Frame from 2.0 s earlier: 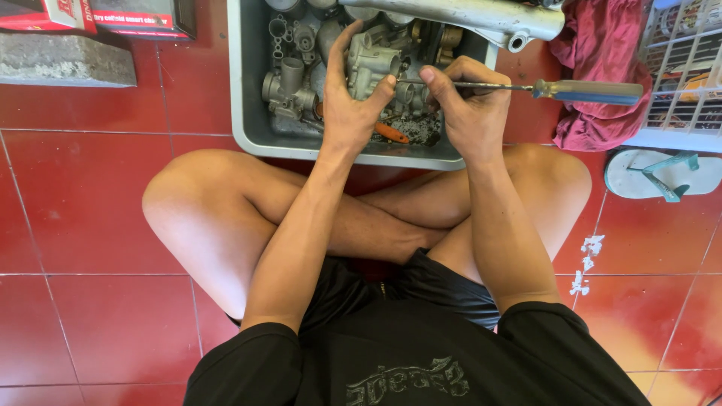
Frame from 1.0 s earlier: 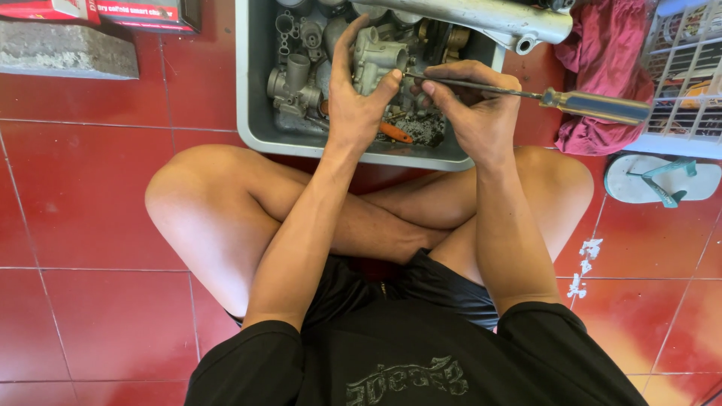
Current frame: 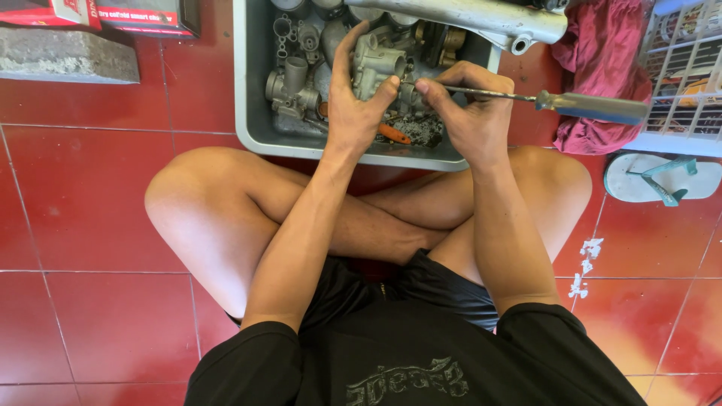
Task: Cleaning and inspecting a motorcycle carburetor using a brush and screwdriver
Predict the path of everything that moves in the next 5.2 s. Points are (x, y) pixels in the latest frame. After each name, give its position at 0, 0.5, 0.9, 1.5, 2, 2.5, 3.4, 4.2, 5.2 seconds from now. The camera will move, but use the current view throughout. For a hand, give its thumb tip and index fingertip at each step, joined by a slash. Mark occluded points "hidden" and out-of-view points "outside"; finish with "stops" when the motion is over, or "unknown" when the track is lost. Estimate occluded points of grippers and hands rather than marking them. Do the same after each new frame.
silver metal carburetor: (382, 69) (382, 67) (384, 69) (383, 68) (385, 68) (388, 69) (382, 61) (381, 61) (355, 81)
long screwdriver with dark handle: (526, 98) (525, 96) (523, 106) (515, 111) (516, 115) (527, 111) (477, 180) (470, 184) (478, 53)
left hand: (394, 86)/(365, 26) (393, 83)/(364, 24) (395, 86)/(366, 24) (396, 83)/(364, 24) (388, 81)/(365, 25) (390, 79)/(369, 24) (398, 96)/(366, 18) (400, 88)/(362, 17) (282, 60)/(341, 21)
right hand: (419, 85)/(430, 92) (418, 93)/(426, 78) (418, 94)/(426, 88) (417, 78)/(434, 75) (416, 99)/(420, 85) (426, 81)/(432, 102) (421, 118)/(392, 92) (417, 114)/(385, 78) (458, 65)/(459, 54)

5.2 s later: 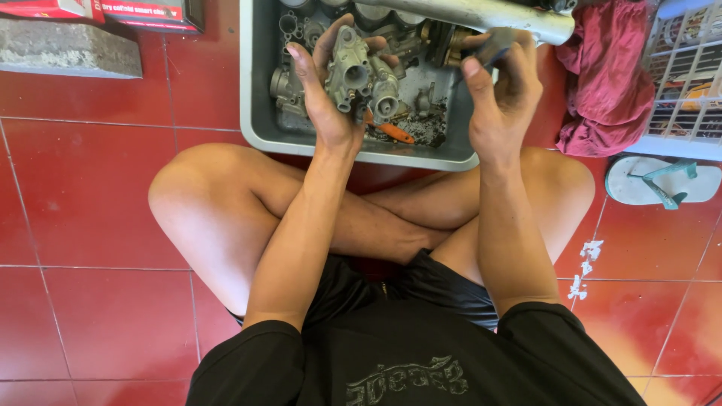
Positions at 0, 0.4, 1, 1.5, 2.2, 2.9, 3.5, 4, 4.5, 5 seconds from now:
silver metal carburetor: (361, 79) (359, 77) (361, 55) (379, 59) (370, 61) (374, 77) (375, 80) (373, 81) (373, 82) (364, 77)
long screwdriver with dark handle: (485, 52) (531, 61) (452, 82) (464, 63) (535, 74) (433, 119) (430, 117) (429, 123) (419, 126) (434, 108)
left hand: (287, 57)/(348, 18) (284, 57)/(345, 53) (306, 46)/(355, 24) (359, 52)/(369, 63) (359, 49)/(351, 57) (368, 65)/(347, 86) (369, 68)/(348, 90) (368, 69)/(362, 77) (368, 71)/(359, 80) (350, 60)/(343, 80)
right hand: (465, 63)/(466, 53) (576, 52)/(597, 23) (447, 90)/(494, 66) (463, 64)/(501, 41) (562, 28)/(560, 4) (399, 106)/(400, 98) (392, 109)/(397, 96) (392, 106)/(396, 100) (393, 100)/(390, 112) (402, 95)/(401, 81)

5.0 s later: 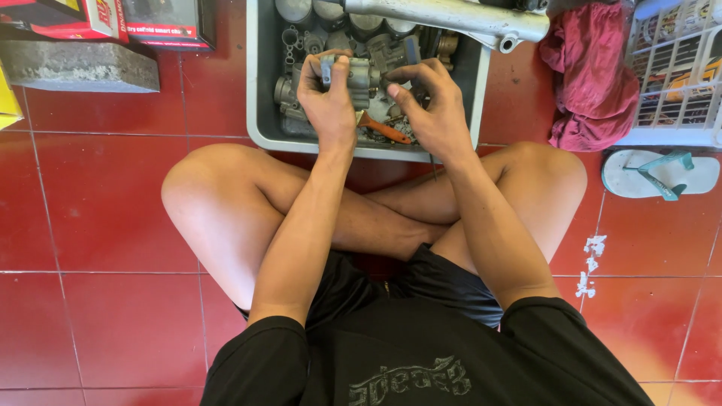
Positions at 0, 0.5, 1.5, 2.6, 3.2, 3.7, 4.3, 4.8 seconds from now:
silver metal carburetor: (357, 77) (361, 79) (352, 60) (364, 61) (367, 62) (366, 63) (364, 62) (358, 62)
long screwdriver with dark handle: (422, 101) (411, 108) (482, 56) (452, 83) (430, 94) (416, 107) (477, 82) (397, 123)
left hand: (344, 63)/(338, 80) (354, 67)/(349, 77) (323, 53)/(333, 47) (352, 60)/(344, 44) (356, 70)/(341, 55) (357, 74)/(347, 58) (351, 76)/(349, 60) (347, 79)/(346, 65)
right hand: (392, 90)/(390, 78) (380, 97)/(385, 93) (502, 53)/(505, 17) (449, 79)/(470, 46) (409, 85)/(415, 56) (398, 107)/(399, 66) (478, 83)/(516, 37) (384, 117)/(381, 67)

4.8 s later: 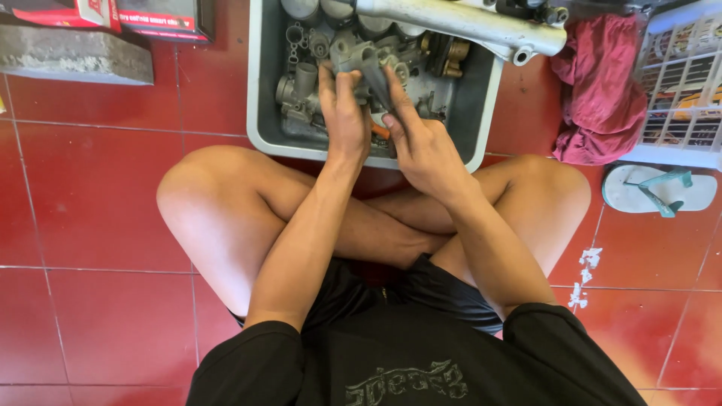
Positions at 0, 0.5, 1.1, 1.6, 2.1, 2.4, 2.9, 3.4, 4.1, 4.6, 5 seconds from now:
silver metal carburetor: (364, 61) (378, 67) (387, 76) (373, 63) (371, 63) (370, 64) (371, 64) (370, 64) (368, 65) (359, 60) (351, 55)
long screwdriver with dark handle: (404, 130) (439, 107) (440, 119) (484, 71) (512, 68) (507, 75) (510, 75) (514, 75) (522, 74) (496, 96) (476, 99)
left hand: (352, 78)/(352, 62) (376, 82)/(367, 65) (395, 96)/(379, 58) (369, 72)/(358, 60) (371, 70)/(355, 56) (371, 70)/(355, 57) (378, 73)/(356, 62) (379, 73)/(356, 63) (393, 77)/(356, 59) (387, 73)/(348, 56) (376, 63)/(344, 51)
right hand: (391, 122)/(391, 71) (411, 99)/(417, 78) (415, 98)/(421, 107) (484, 63)/(480, 52) (548, 67)/(570, 52) (545, 70)/(563, 56) (548, 69)/(557, 60) (553, 69)/(565, 59) (537, 57)/(645, 37) (524, 72)/(525, 78) (478, 117)/(488, 98)

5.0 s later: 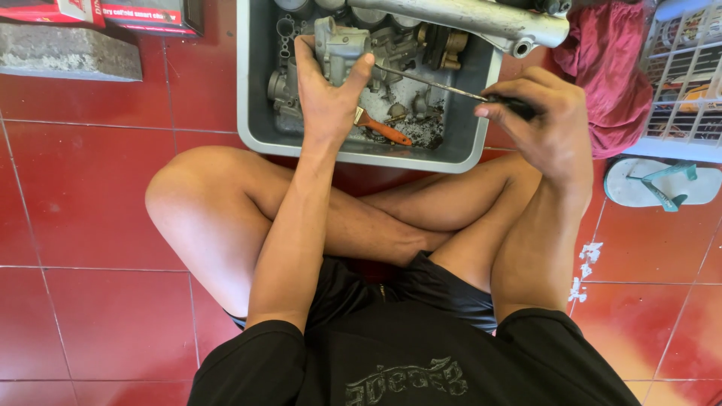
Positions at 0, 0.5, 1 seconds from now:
silver metal carburetor: (343, 50) (341, 47) (381, 70)
long screwdriver with dark handle: (474, 96) (460, 93) (426, 74)
left hand: (369, 58)/(335, 45) (364, 54)/(333, 41) (391, 71)/(374, 67)
right hand: (475, 114)/(486, 94) (466, 102)/(471, 99) (405, 89)/(414, 82)

